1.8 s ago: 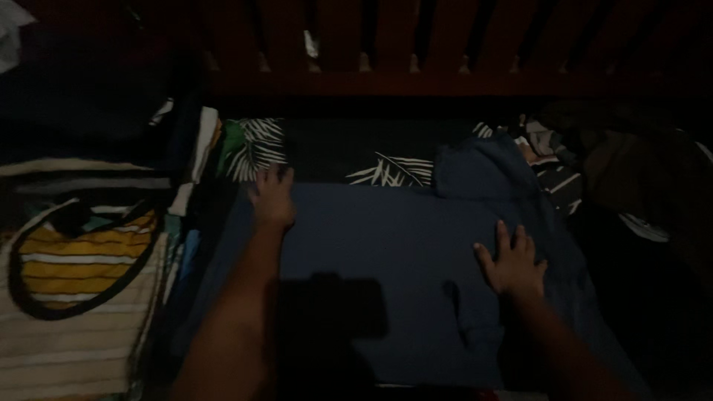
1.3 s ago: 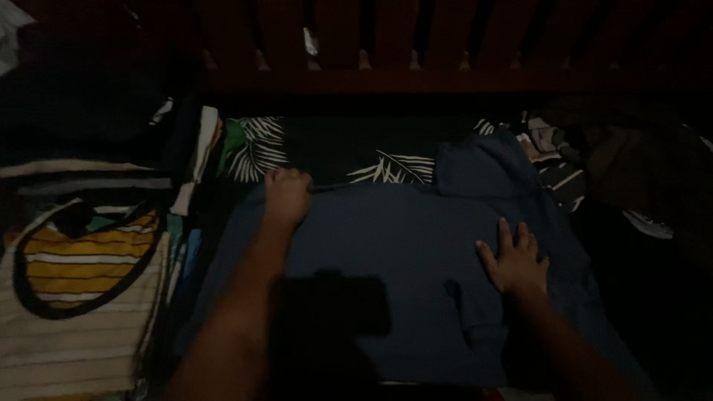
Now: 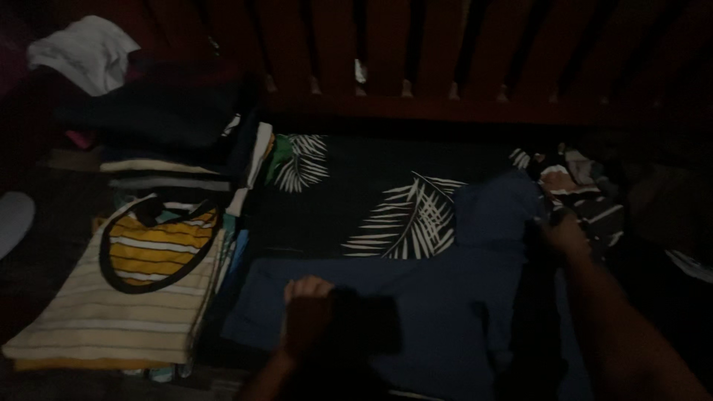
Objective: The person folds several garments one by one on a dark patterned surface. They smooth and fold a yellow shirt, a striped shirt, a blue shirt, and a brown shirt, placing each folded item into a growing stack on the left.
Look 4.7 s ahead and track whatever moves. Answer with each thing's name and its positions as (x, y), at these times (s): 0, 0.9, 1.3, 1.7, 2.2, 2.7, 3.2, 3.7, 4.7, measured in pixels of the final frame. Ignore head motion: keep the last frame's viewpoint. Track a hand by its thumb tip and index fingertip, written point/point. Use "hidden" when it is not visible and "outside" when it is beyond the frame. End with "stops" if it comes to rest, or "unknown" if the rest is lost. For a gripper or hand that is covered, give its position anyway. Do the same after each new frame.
blue T-shirt: (429, 306) (441, 331) (439, 324) (433, 327) (433, 331) (433, 328) (424, 319) (422, 322) (436, 329)
left hand: (338, 298)/(329, 285) (291, 315)/(295, 305) (295, 265)/(272, 283) (278, 251)/(281, 246) (277, 266)/(267, 234) (300, 269)/(305, 254) (536, 387)/(529, 353) (526, 400)/(533, 385) (293, 283)/(250, 269)
right hand: (531, 219)/(562, 211) (689, 333)/(674, 328) (617, 350)/(646, 352) (608, 373)/(618, 369) outside/(632, 378) outside/(662, 397) outside (648, 383)/(629, 377) (604, 347)/(641, 362)

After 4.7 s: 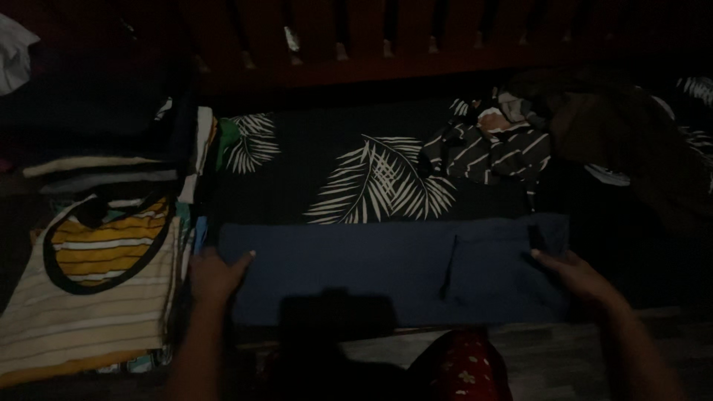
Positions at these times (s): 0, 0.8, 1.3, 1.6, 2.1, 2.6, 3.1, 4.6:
blue T-shirt: (396, 270) (393, 237) (381, 242) (438, 231) (445, 230) (449, 229) (392, 242) (390, 212)
left hand: (254, 255)/(209, 251) (218, 245)/(216, 251) (211, 240)/(226, 233) (346, 235)/(337, 203) (341, 247)/(312, 236) (348, 243)/(346, 236) (330, 235)/(316, 218) (416, 265)/(430, 221)
right hand: (535, 254)/(568, 262) (559, 174)/(589, 147) (401, 232)/(415, 204) (402, 213)/(381, 223) (430, 239)/(432, 214) (403, 245)/(413, 214) (367, 236)/(358, 246) (478, 191)/(429, 206)

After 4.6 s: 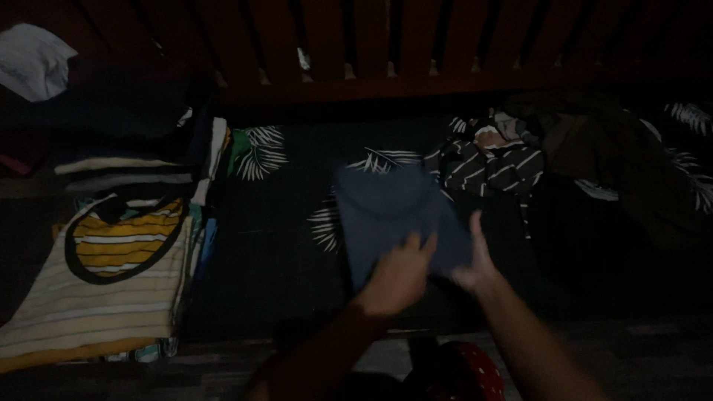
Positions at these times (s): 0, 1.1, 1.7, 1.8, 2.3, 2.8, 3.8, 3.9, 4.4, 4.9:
blue T-shirt: (396, 225) (403, 257) (371, 257) (362, 257) (100, 243) (91, 274) (102, 273) stops
left hand: (419, 276)/(433, 234) (403, 271)/(362, 239) (362, 262)/(358, 263) (340, 252)/(340, 250) (70, 270)/(75, 268) (48, 309)/outside (433, 250)/(428, 206) (438, 252)/(434, 208) (429, 272)/(421, 237) (402, 281)/(395, 249)
right hand: (480, 208)/(433, 221) (437, 253)/(464, 236) (391, 257)/(390, 254) (377, 253)/(372, 253) (380, 248)/(372, 256) (392, 244)/(384, 251) (490, 238)/(511, 207) (505, 239)/(527, 208) (570, 257)/(590, 260) (640, 245)/(668, 235)

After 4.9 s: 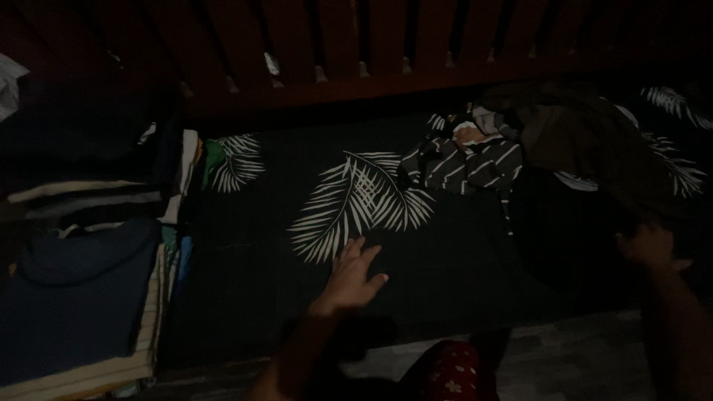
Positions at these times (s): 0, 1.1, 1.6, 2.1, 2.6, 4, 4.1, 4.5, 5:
brown T-shirt: (590, 143) (331, 223) (344, 219) (385, 218) (389, 257) (338, 139) (371, 192) (373, 223) (377, 229)
left hand: (385, 279)/(376, 247) (153, 253)/(158, 239) (292, 252)/(291, 254) (196, 147)/(186, 124) (320, 283)/(319, 258) (23, 195)/(53, 173) (149, 260)/(158, 259) (226, 278)/(202, 271) (260, 322)/(230, 284)
right hand: (615, 223)/(641, 212) (431, 219)/(451, 182) (478, 205)/(469, 208) (575, 164)/(570, 159) (502, 211)/(514, 197) (579, 222)/(569, 221) (584, 232)/(572, 232) (537, 230)/(550, 232) (488, 308)/(498, 271)

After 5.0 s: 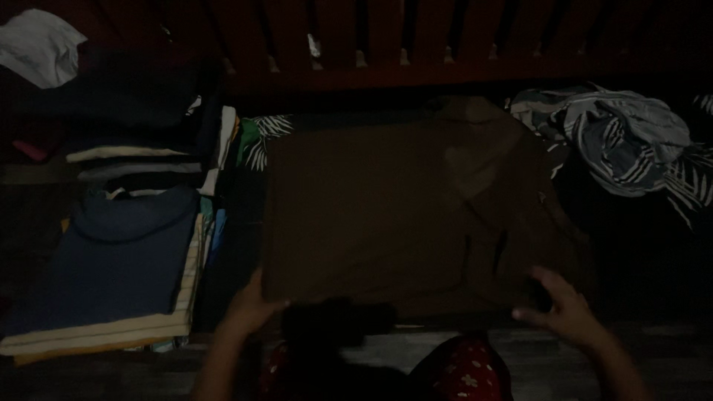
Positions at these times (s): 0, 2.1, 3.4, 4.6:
brown T-shirt: (410, 221) (417, 231) (401, 243) (404, 244)
left hand: (293, 301)/(265, 262) (208, 238)/(223, 225) (294, 273)/(296, 251) (356, 249)/(352, 229)
right hand: (521, 309)/(533, 273) (612, 148)/(592, 160) (535, 248)/(530, 224) (498, 208)/(514, 189)

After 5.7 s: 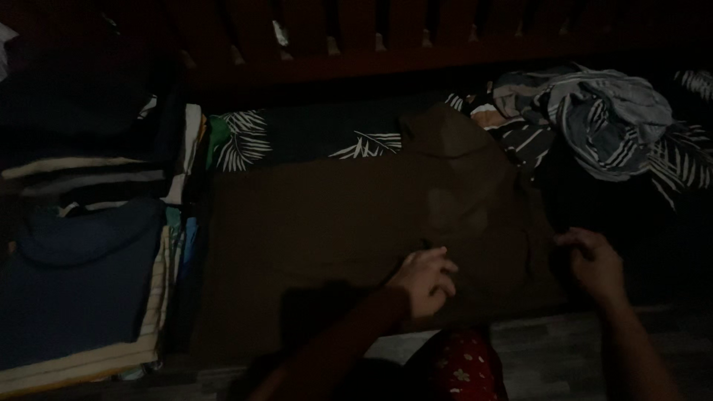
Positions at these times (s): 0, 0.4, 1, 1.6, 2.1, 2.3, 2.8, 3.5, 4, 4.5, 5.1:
brown T-shirt: (379, 243) (377, 240) (379, 242) (379, 242) (379, 242) (374, 237) (375, 237) (398, 253) (390, 270) (389, 270) (385, 264)
left hand: (444, 286)/(451, 291) (456, 275)/(446, 239) (369, 245)/(347, 217) (347, 221)/(315, 196) (344, 199)/(314, 176) (345, 199)/(315, 176) (346, 199)/(316, 173) (278, 215)/(285, 195) (197, 291)/(208, 270) (210, 293)/(193, 268) (210, 216)/(194, 211)
right hand: (571, 248)/(564, 238) (531, 220)/(543, 222) (429, 251)/(432, 221) (448, 201)/(454, 177) (440, 155)/(450, 138) (447, 137)/(461, 116) (460, 124)/(464, 123) (531, 196)/(527, 194) (577, 222)/(561, 231) (601, 228)/(583, 216) (530, 189)/(544, 187)

